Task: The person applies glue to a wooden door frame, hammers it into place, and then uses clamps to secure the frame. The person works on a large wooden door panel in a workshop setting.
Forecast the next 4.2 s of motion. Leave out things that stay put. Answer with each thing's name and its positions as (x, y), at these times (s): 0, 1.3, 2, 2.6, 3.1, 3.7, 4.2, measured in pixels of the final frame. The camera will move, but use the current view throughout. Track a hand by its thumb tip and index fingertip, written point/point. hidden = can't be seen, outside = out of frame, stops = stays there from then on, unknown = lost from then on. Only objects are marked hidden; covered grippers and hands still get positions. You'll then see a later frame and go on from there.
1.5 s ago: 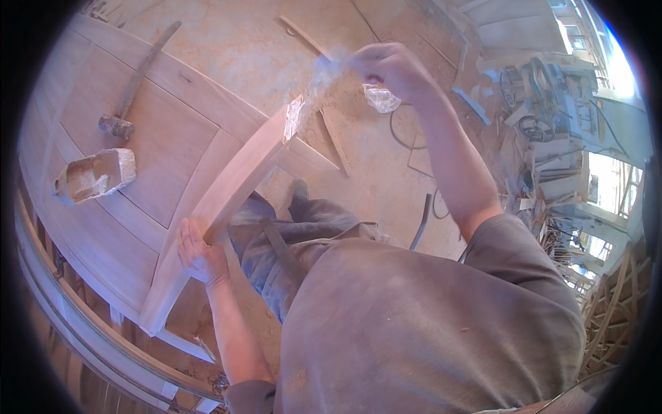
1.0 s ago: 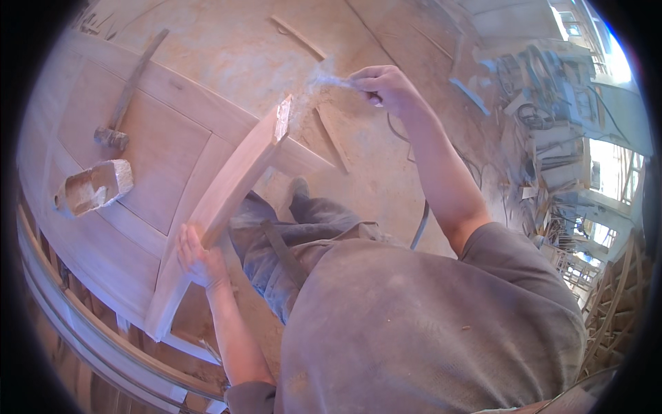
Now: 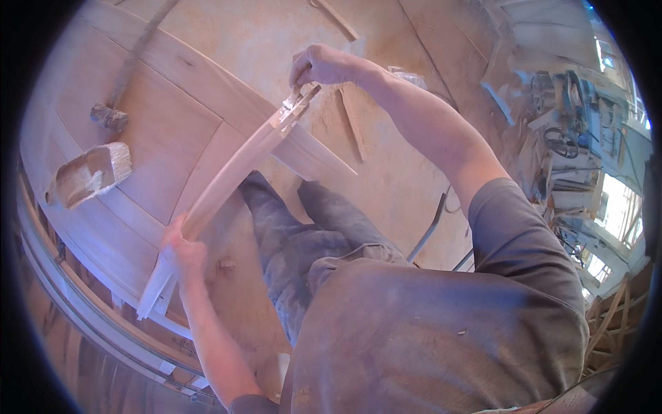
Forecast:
wooden rail with mitred ends: (209, 203) (211, 200) (205, 186) (195, 185) stops
small glue brush: (296, 91) (273, 95) (340, 82) (321, 93) (287, 99) (313, 109) (322, 111)
right hand: (300, 83)/(293, 85) (277, 76)/(263, 82) (351, 79)/(346, 79) (334, 94)/(330, 87) (304, 99)/(299, 92) (329, 111)/(325, 107) (333, 121)/(326, 108)

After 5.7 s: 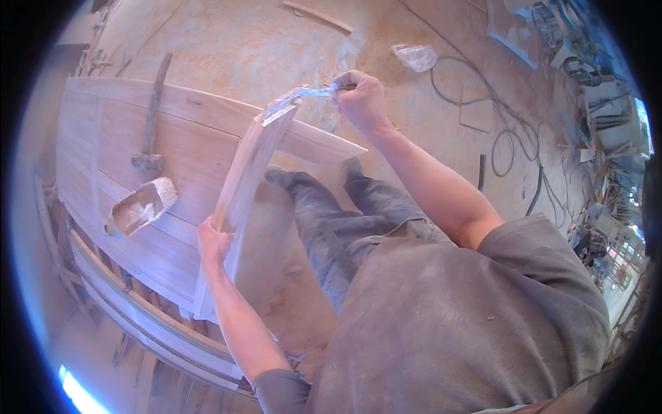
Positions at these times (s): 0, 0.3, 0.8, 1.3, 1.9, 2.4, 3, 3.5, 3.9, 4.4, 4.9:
wooden rail with mitred ends: (235, 199) (246, 206) (258, 199) (257, 203) (241, 243) (249, 240) (248, 240) (250, 222) (180, 328) (259, 337) (275, 315)
small glue brush: (323, 91) (302, 92) (321, 84) (350, 83) (149, 162) hidden hidden hidden hidden hidden hidden
wooden-handled hammer: (153, 114) (153, 114) (153, 114) (153, 114) (167, 96) (177, 84) (204, 56) (503, 143) (502, 210) (479, 190) (478, 182)
left hand: (231, 237)/(224, 218) (239, 240)/(229, 223) (243, 243)/(232, 225) (248, 239)/(239, 220) (260, 222)/(242, 210) (258, 208)/(250, 204) (261, 213)/(252, 199) (267, 250)/(233, 229) (224, 322)/(170, 303) (248, 375)/(218, 339) (243, 374)/(231, 345)
right hand: (338, 93)/(334, 89) (319, 85)/(316, 83) (339, 88)/(322, 79) (369, 86)/(353, 81) (151, 159)/(141, 153) (174, 82)/(164, 91) (205, 69)/(210, 64) (493, 107)/(495, 107) (498, 197)/(501, 205) (474, 183)/(480, 190) (469, 174)/(476, 178)

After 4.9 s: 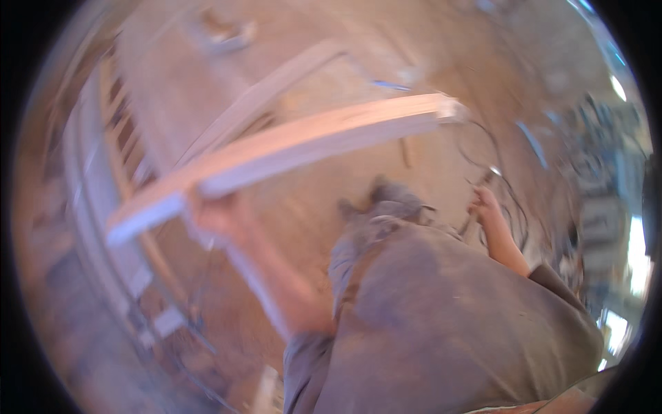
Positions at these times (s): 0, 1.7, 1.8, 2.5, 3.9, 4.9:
wooden rail with mitred ends: (274, 151) (334, 156) (336, 155) (337, 148) (321, 160) (284, 184)
wooden-handled hammer: (478, 201) (397, 143) (398, 143) (397, 137) (414, 145) (378, 213)
left hand: (180, 190)/(195, 162) (255, 212)/(263, 211) (257, 211)/(264, 211) (259, 208)/(264, 208) (265, 206)/(271, 203) (247, 231)/(253, 220)
right hand: (474, 186)/(479, 192) (393, 127)/(390, 125) (394, 126)/(390, 124) (391, 122)/(387, 121) (407, 131)/(413, 134) (364, 204)/(366, 205)

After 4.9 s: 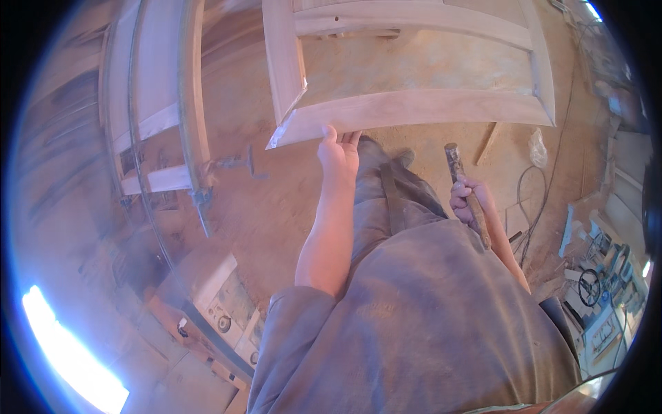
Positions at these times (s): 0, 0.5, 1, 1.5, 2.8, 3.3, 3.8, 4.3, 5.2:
wooden rail with mitred ends: (414, 107) (401, 101) (401, 101) (431, 105) (444, 118) (430, 127) (425, 125) (422, 116) (422, 116)
wooden-handled hammer: (468, 195) (421, 198) (417, 202) (485, 214) (573, 141) (573, 141) (564, 147) (492, 208) (382, 186)
left hand: (323, 125)/(334, 116) (296, 148)/(297, 147) (297, 149)/(310, 146) (294, 120)/(310, 123) (314, 108)/(313, 119) (306, 117)/(307, 130) (319, 110)/(333, 110) (299, 121)/(303, 130) (286, 51)/(288, 58)
right hand: (460, 177)/(462, 179) (411, 180)/(417, 187) (399, 175)/(403, 183) (479, 179)/(481, 187) (565, 132)/(568, 133) (563, 133)/(568, 135) (558, 138)/(563, 143) (490, 189)/(497, 197) (375, 155)/(384, 164)

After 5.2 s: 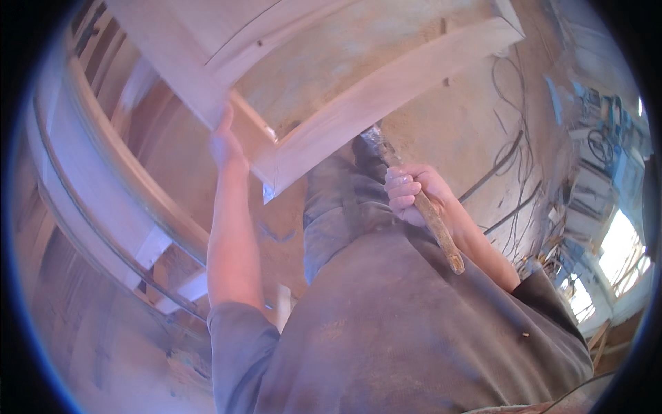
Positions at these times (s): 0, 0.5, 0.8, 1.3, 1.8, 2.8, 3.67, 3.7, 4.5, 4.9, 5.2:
wooden rail with mitred ends: (388, 91) (388, 91) (399, 74) (407, 84) (414, 83) (408, 78) (411, 83) (412, 83) (411, 75) (381, 86) (381, 86)
wooden-handled hammer: (416, 197) (493, 172) (548, 97) (541, 42) (536, 39) (564, 88) (546, 42) (549, 42) (547, 40) (542, 93) (472, 206)
left hand: (225, 107)/(229, 109) (348, 81)/(323, 72) (384, 69)/(367, 79) (386, 79)/(373, 85) (389, 75)/(376, 84) (359, 67)/(354, 94) (357, 70)/(346, 96) (357, 70)/(346, 95) (375, 56)/(363, 78) (287, 66)/(257, 71) (235, 92)/(225, 108)
right hand: (392, 169)/(406, 174) (482, 143)/(490, 151) (538, 81)/(546, 90) (528, 35)/(535, 37) (526, 34)/(529, 34) (553, 73)/(561, 80) (534, 39)/(538, 42) (536, 38)/(541, 41) (535, 31)/(534, 30) (537, 83)/(539, 88) (460, 182)/(468, 187)

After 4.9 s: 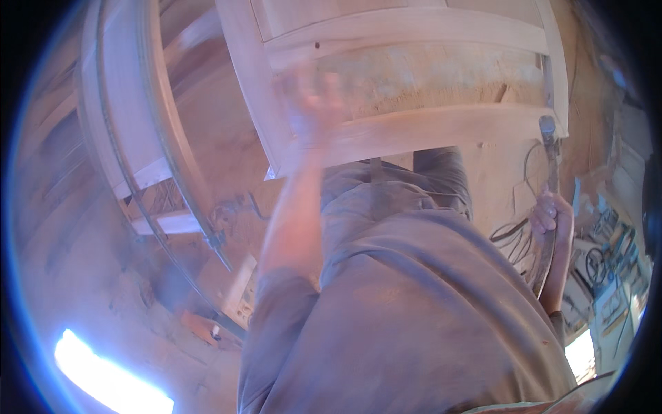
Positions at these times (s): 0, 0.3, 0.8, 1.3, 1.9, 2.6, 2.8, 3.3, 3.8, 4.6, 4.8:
wooden-handled hammer: (550, 202) (434, 268) (331, 245) (319, 241) (323, 259) (326, 242) (324, 240) (383, 244) (491, 225) (532, 198) (548, 202)
left hand: (335, 74)/(307, 66) (282, 74)/(268, 81) (282, 70)/(274, 75) (283, 71)/(273, 81) (279, 72)/(271, 82) (277, 73)/(269, 83) (277, 73)/(270, 84) (271, 83)/(253, 86) (486, 132)/(499, 94) (545, 89)/(555, 81) (533, 105)/(546, 80)
right hand: (551, 191)/(550, 196) (434, 242)/(439, 250) (327, 210)/(335, 221) (316, 212)/(323, 222) (320, 227)/(326, 237) (323, 212)/(330, 221) (325, 207)/(330, 214) (382, 223)/(389, 234) (496, 200)/(498, 208) (533, 172)/(534, 180) (548, 182)/(547, 187)

